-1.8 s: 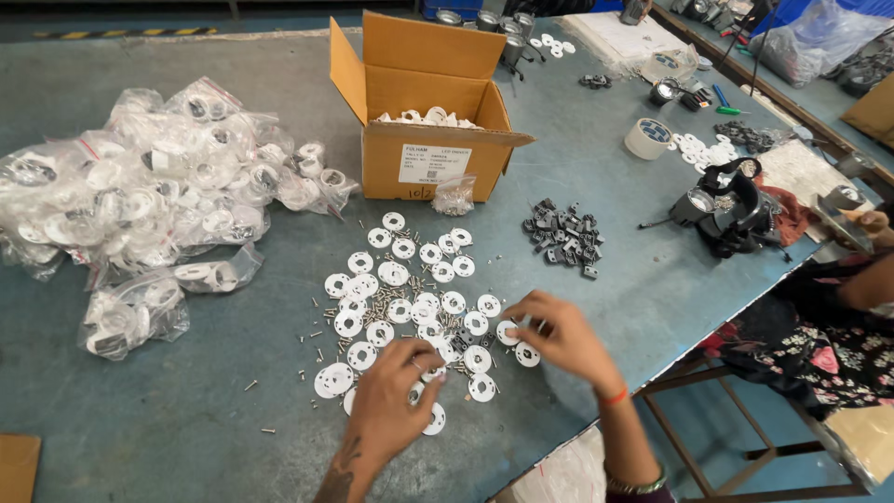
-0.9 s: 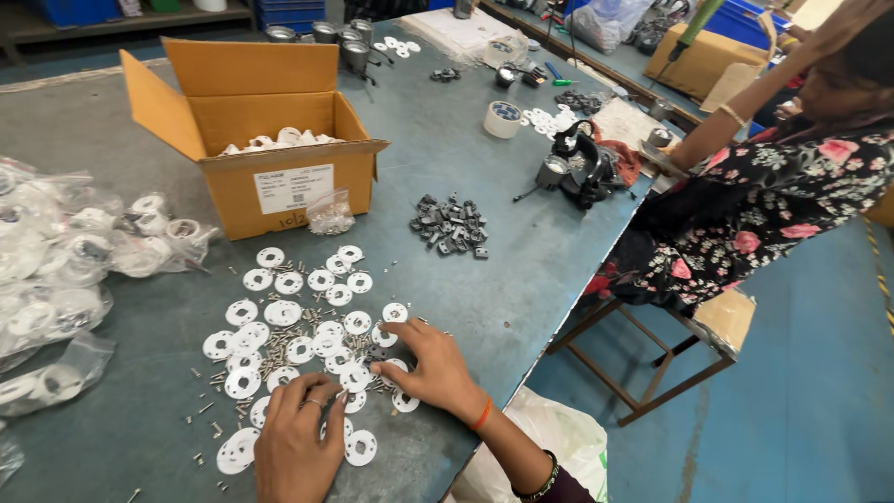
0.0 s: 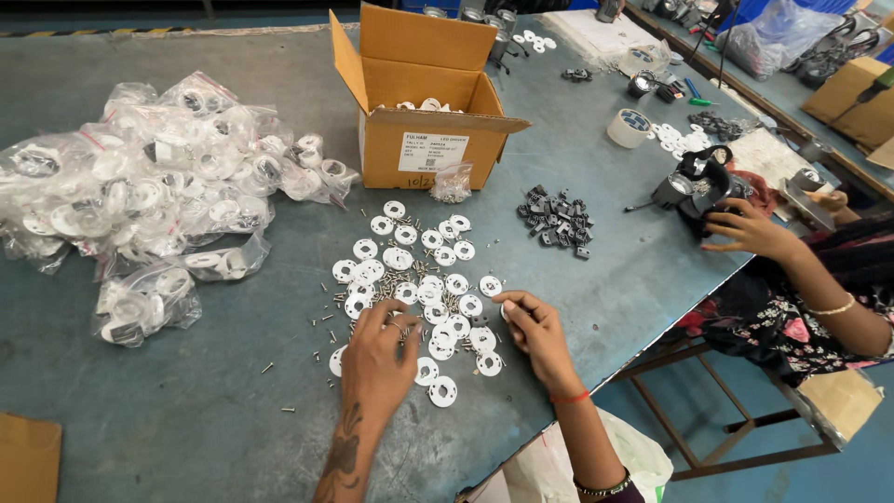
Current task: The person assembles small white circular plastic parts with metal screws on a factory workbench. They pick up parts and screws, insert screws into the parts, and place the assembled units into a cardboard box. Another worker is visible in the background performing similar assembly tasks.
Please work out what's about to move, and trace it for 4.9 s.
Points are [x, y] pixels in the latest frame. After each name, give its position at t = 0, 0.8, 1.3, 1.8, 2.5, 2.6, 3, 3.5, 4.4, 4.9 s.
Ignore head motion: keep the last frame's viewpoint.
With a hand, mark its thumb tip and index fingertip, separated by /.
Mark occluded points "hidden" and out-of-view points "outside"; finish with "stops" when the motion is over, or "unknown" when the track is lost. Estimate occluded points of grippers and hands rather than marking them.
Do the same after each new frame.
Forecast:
handful of black plastic clips: [486, 326] [504, 325] [534, 305] [599, 243] [587, 219] [575, 225] hidden hidden hidden hidden
pile of white discs and screws: [416, 293] [416, 293] [416, 293] [416, 293] [416, 293] [416, 293] [416, 293] [421, 293] [418, 311] [414, 321]
left hand: [415, 331]/[414, 320] [399, 322]/[397, 316] [388, 319]/[386, 315] [317, 301]/[315, 299] [318, 299]/[317, 296] [318, 300]/[316, 296] [319, 296]/[310, 289] [398, 321]/[369, 277] [369, 308]/[340, 276] [340, 299]/[312, 276]
right hand: [511, 301]/[497, 298] [476, 331]/[490, 316] [560, 297]/[539, 301] [593, 223]/[577, 229] [622, 197]/[584, 192] [621, 191]/[587, 186] [558, 231]/[544, 238] [452, 285]/[443, 254] [387, 254]/[379, 243] [343, 270]/[332, 259]

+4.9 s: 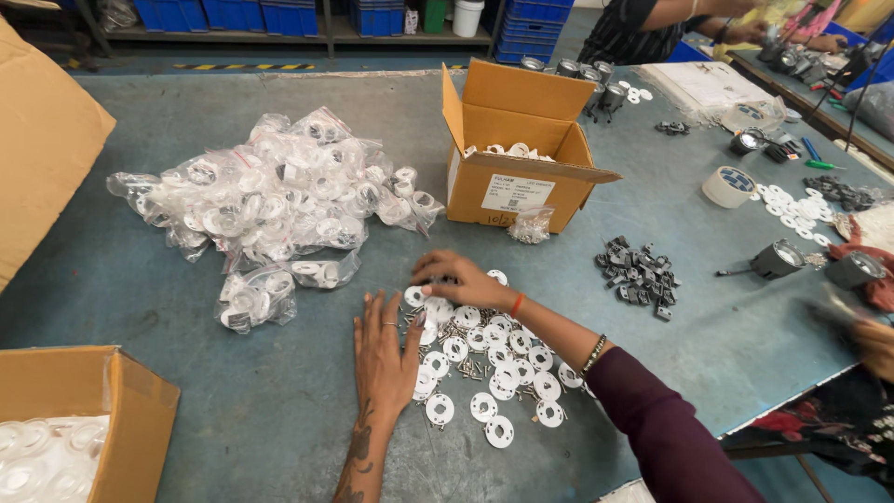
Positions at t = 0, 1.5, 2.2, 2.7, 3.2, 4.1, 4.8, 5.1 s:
stack of white plastic discs: hidden [499, 436] [488, 439] [387, 440] hidden hidden [446, 429] [451, 429]
handful of white plastic discs: hidden [547, 434] [540, 431] [526, 435] [509, 450] [511, 423] [492, 431] [487, 432]
left hand: [419, 321]/[396, 295] [514, 457]/[501, 417] [491, 441]/[487, 419] [397, 423]/[402, 416] [442, 439]/[439, 419] [447, 443]/[435, 417] [458, 446]/[438, 408] [452, 448]/[441, 411]
right hand: [423, 293]/[414, 281] [547, 453]/[551, 416] [538, 443]/[536, 416] [518, 420]/[505, 413] [467, 455]/[479, 421] [487, 403]/[485, 397] [461, 423]/[458, 420] [456, 432]/[456, 426]

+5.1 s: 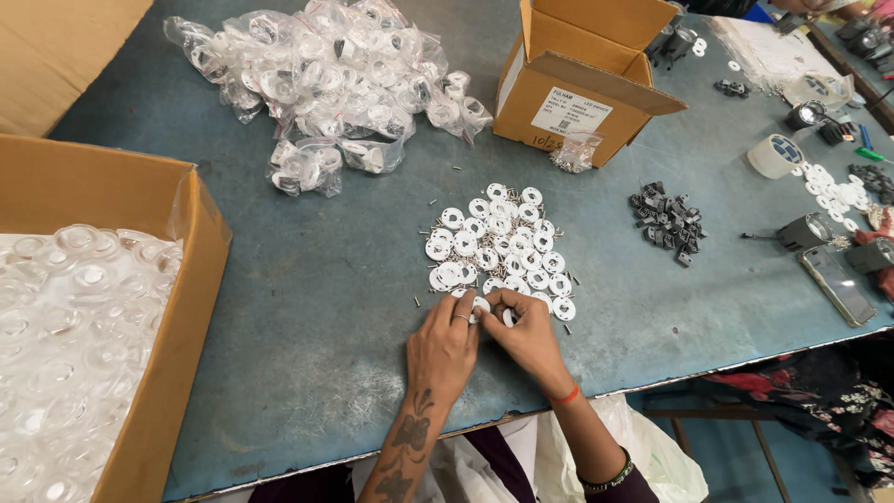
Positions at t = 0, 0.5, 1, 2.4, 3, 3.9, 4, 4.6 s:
stack of white plastic discs: [476, 309] [476, 307] [403, 309] [495, 297] [505, 287] [503, 281] [494, 280] [486, 277]
handful of white plastic discs: [508, 317] [509, 317] [515, 312] [591, 308] [578, 309] [570, 297] [585, 296] hidden
left hand: [475, 324]/[471, 290] [477, 322]/[472, 286] [404, 297]/[417, 276] [505, 300]/[505, 289] [529, 297]/[516, 270] [525, 272]/[523, 271] [509, 255]/[522, 266] [473, 246]/[501, 246]
right hand: [480, 312]/[480, 309] [480, 312]/[479, 311] [481, 308]/[484, 291] [570, 294]/[561, 289] [540, 310]/[559, 296] [569, 288]/[560, 293] [594, 276]/[578, 278] [487, 260]/[487, 255]

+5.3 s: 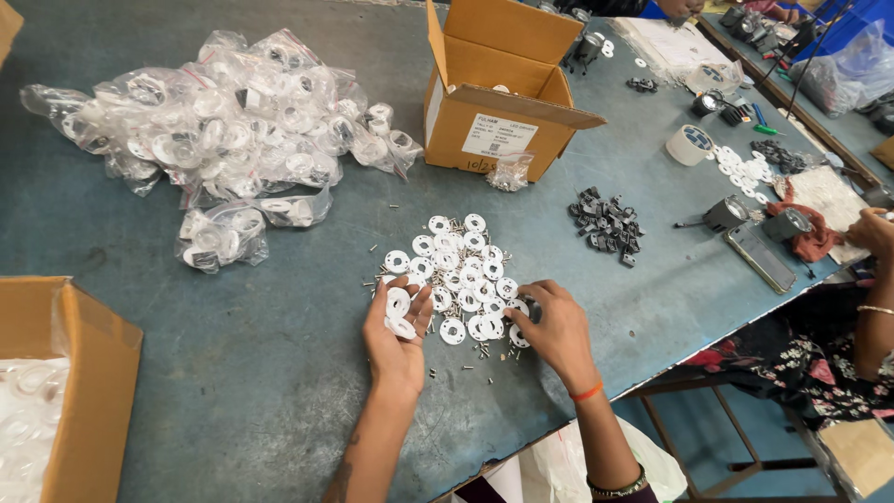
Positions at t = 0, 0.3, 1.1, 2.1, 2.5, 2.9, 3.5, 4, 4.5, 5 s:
stack of white plastic discs: [398, 313] [403, 315] [404, 326] [420, 336] [426, 334] [597, 282] [681, 292] stops
left hand: [380, 286]/[403, 282] [385, 285]/[410, 281] [373, 286]/[410, 281] [388, 277]/[443, 282] [394, 282]/[428, 268] [388, 277]/[428, 275] [422, 280]/[443, 285] [413, 281]/[435, 284] [398, 280]/[399, 275] [408, 300]/[398, 281]
right hand: [508, 312]/[519, 292] [472, 309]/[476, 279] [414, 343]/[401, 310] [422, 363]/[406, 317] [427, 356]/[412, 309] [591, 296]/[591, 268] [672, 308]/[672, 278] [669, 304]/[668, 280] [518, 268]/[511, 248] [448, 272]/[437, 254]

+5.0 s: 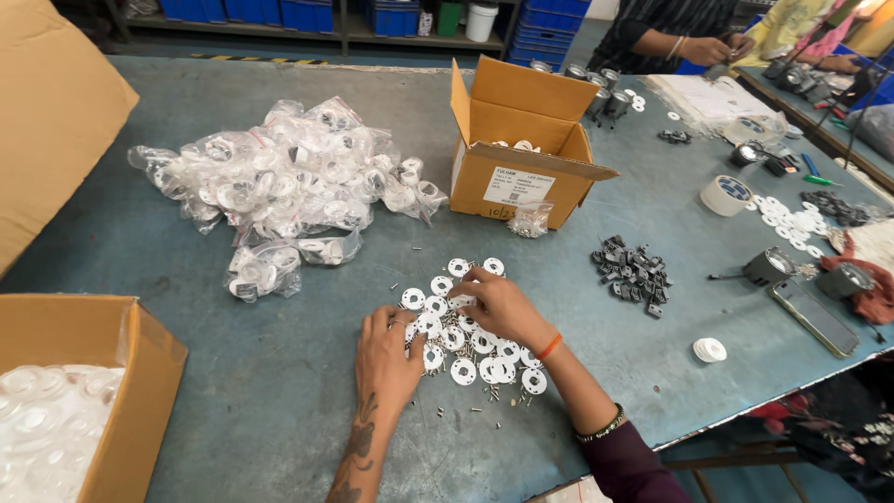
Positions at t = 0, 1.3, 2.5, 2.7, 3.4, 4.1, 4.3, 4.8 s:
handful of white plastic discs: [411, 333] [395, 310] [361, 320] [357, 327] [388, 352] [404, 353] [392, 337] [387, 319]
handful of white plastic discs: hidden hidden hidden hidden [439, 354] [506, 308] [508, 312] [528, 297]
left hand: [422, 337]/[413, 318] [395, 304]/[404, 292] [367, 293]/[378, 295] [356, 293]/[366, 302] [408, 378]/[407, 356] [425, 370]/[407, 354] [419, 341]/[402, 337] [404, 312]/[402, 308]
right hand: [462, 313]/[452, 295] [466, 293]/[463, 280] [425, 354]/[415, 334] [419, 371]/[397, 352] [430, 369]/[434, 354] [489, 328]/[481, 303] [505, 346]/[485, 310] [505, 310]/[507, 308]

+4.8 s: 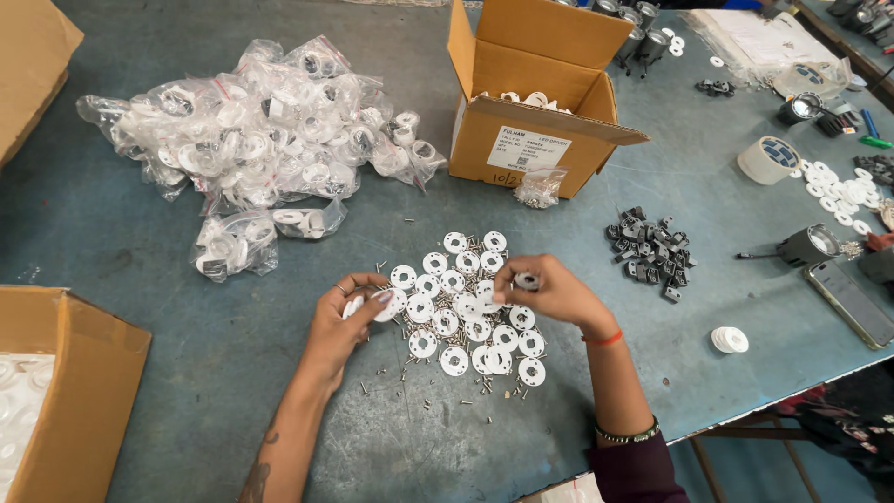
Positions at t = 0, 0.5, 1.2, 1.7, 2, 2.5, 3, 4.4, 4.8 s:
handful of white plastic discs: [366, 306] [362, 297] [372, 307] [372, 294] [368, 289] [364, 307] [373, 310] [392, 326] [382, 332]
handful of white plastic discs: [525, 282] [497, 283] [455, 297] [465, 290] [467, 284] [470, 274] [505, 277] [479, 325] hidden
left hand: [385, 298]/[384, 293] [395, 291]/[385, 284] [403, 319]/[386, 293] [400, 294]/[393, 285] [372, 269]/[385, 280] [397, 307]/[387, 301] [398, 318]/[375, 299] [421, 344]/[406, 328] [409, 353]/[401, 324]
right hand: [498, 297]/[501, 294] [465, 287]/[463, 276] [422, 317]/[437, 306] [431, 295]/[428, 287] [418, 323]/[413, 297] [456, 279]/[462, 280] [469, 284]/[468, 275] [456, 360]/[442, 340] [423, 351]/[415, 323]

